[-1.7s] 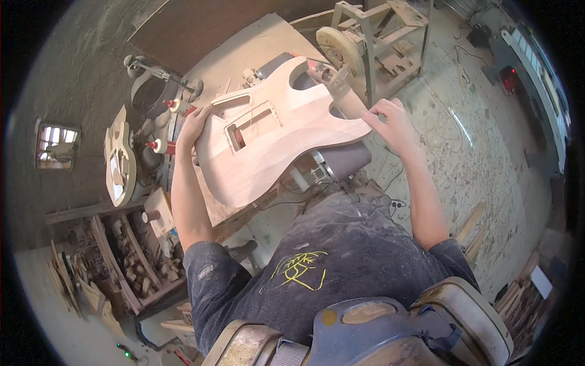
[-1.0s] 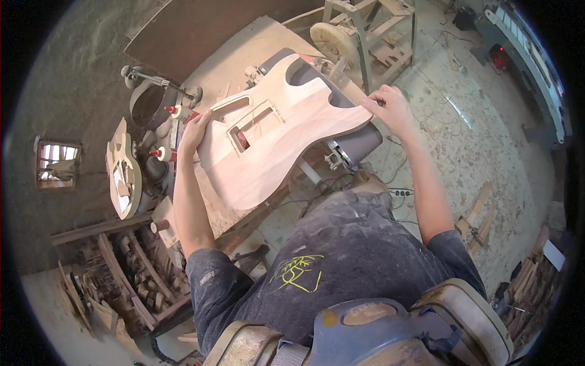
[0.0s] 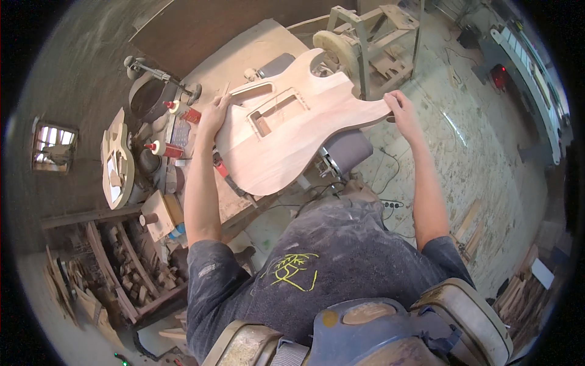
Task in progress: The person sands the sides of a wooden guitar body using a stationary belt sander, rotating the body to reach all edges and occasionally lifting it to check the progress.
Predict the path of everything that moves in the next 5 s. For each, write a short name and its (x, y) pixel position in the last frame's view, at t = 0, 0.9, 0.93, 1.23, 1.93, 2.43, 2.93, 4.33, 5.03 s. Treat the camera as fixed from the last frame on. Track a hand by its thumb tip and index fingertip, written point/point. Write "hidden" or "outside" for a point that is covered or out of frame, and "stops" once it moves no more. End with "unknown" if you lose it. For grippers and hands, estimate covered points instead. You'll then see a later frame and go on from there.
pale wooden double-cutaway guitar body: (291, 122) (359, 88) (361, 87) (356, 86) (284, 118) (260, 126) (257, 128) (312, 111) (362, 86)
left hand: (228, 96)/(226, 98) (301, 56)/(286, 54) (303, 55)/(288, 53) (297, 59)/(283, 57) (224, 94)/(224, 101) (202, 104)/(202, 106) (202, 105)/(202, 109) (247, 86)/(241, 88) (303, 58)/(288, 55)
right hand: (388, 96)/(385, 99) (443, 82)/(438, 85) (444, 81)/(439, 83) (437, 73)/(434, 77) (377, 100)/(383, 103) (351, 114)/(360, 115) (348, 116)/(358, 117) (404, 85)/(401, 92) (441, 71)/(437, 77)

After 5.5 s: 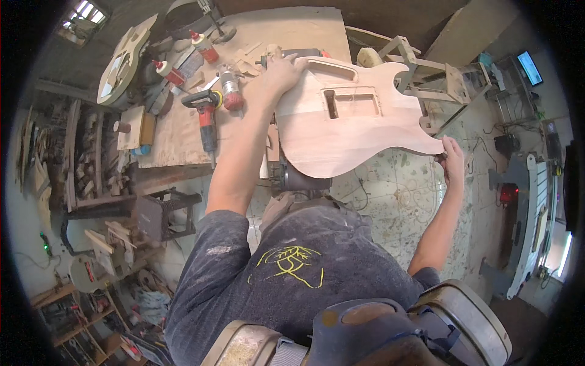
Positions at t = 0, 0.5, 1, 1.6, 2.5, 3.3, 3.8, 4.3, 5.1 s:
pale wooden double-cutaway guitar body: (352, 114) (290, 112) (255, 106) (245, 107) (266, 110) (355, 120) (365, 113) (365, 109) (288, 106)
left hand: (304, 61)/(293, 54) (251, 58)/(245, 60) (224, 55)/(221, 57) (214, 57)/(214, 60) (228, 58)/(225, 60) (319, 62)/(315, 54) (316, 61)/(306, 55) (310, 61)/(302, 57) (249, 54)/(243, 56)
right hand: (445, 136)/(439, 140) (390, 145)/(392, 151) (345, 149)/(351, 151) (335, 146)/(343, 148) (364, 143)/(366, 146) (447, 160)/(441, 161) (453, 130)/(448, 133) (451, 117)/(446, 119) (387, 138)/(391, 147)

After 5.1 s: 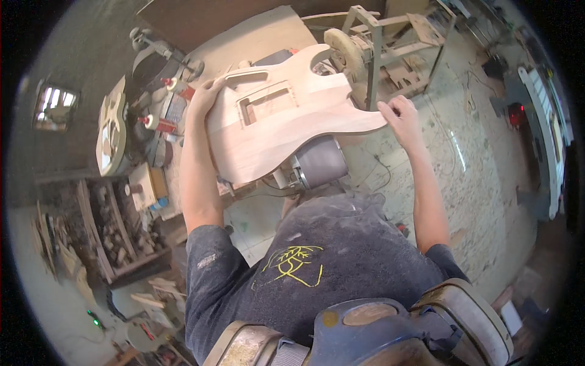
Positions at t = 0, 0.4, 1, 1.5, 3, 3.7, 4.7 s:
pale wooden double-cutaway guitar body: (280, 113) (257, 118) (247, 124) (248, 125) (247, 128) (326, 109) (348, 90)
left hand: (224, 79)/(219, 83) (204, 84)/(203, 86) (195, 91)/(195, 95) (195, 94)/(196, 99) (193, 99)/(195, 101) (264, 72)/(258, 64) (278, 64)/(269, 61)
right hand: (382, 106)/(390, 113) (353, 125)/(361, 130) (341, 123)/(352, 130) (345, 120)/(353, 124) (346, 115)/(357, 121) (430, 100)/(425, 104) (431, 63)/(428, 69)

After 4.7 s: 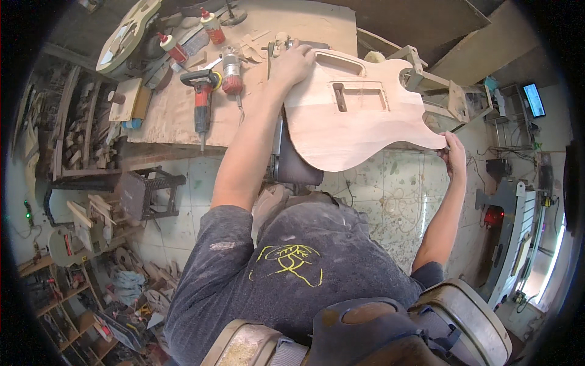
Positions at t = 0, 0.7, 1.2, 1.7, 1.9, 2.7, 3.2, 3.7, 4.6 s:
pale wooden double-cutaway guitar body: (359, 111) (303, 103) (309, 105) (309, 102) (307, 102) (343, 117) (456, 57) (462, 92) (441, 98)
left hand: (312, 52)/(305, 45) (267, 41)/(264, 39) (265, 36)/(262, 38) (265, 35)/(263, 39) (264, 34)/(262, 37) (312, 49)/(305, 48) outside (374, 29)/(377, 20) (255, 55)/(272, 25)
right hand: (446, 131)/(441, 134) (399, 145)/(398, 151) (396, 157)/(398, 160) (398, 157)/(398, 163) (397, 158)/(397, 164) (433, 167)/(426, 172) (534, 163)/(531, 152) (533, 145)/(523, 116) (545, 150)/(541, 114)

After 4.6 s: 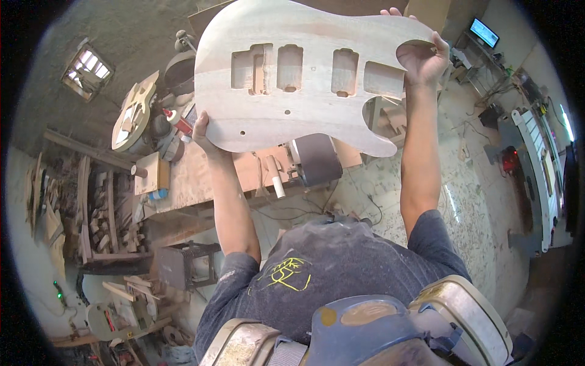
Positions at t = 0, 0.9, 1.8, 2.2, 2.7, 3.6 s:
pale wooden double-cutaway guitar body: (306, 78) (287, 78) (281, 68) (286, 66) (274, 64) (274, 65)
left hand: (202, 114)/(210, 94) (203, 127)/(212, 102) (191, 117)/(197, 90) (181, 115)/(193, 84) (179, 119)/(181, 82) (175, 106)/(186, 89)
right hand: (437, 38)/(409, 16) (450, 36)/(415, 4) (432, 33)/(398, 13) (425, 30)/(403, 21) (443, 37)/(403, 10) (429, 15)/(407, 13)

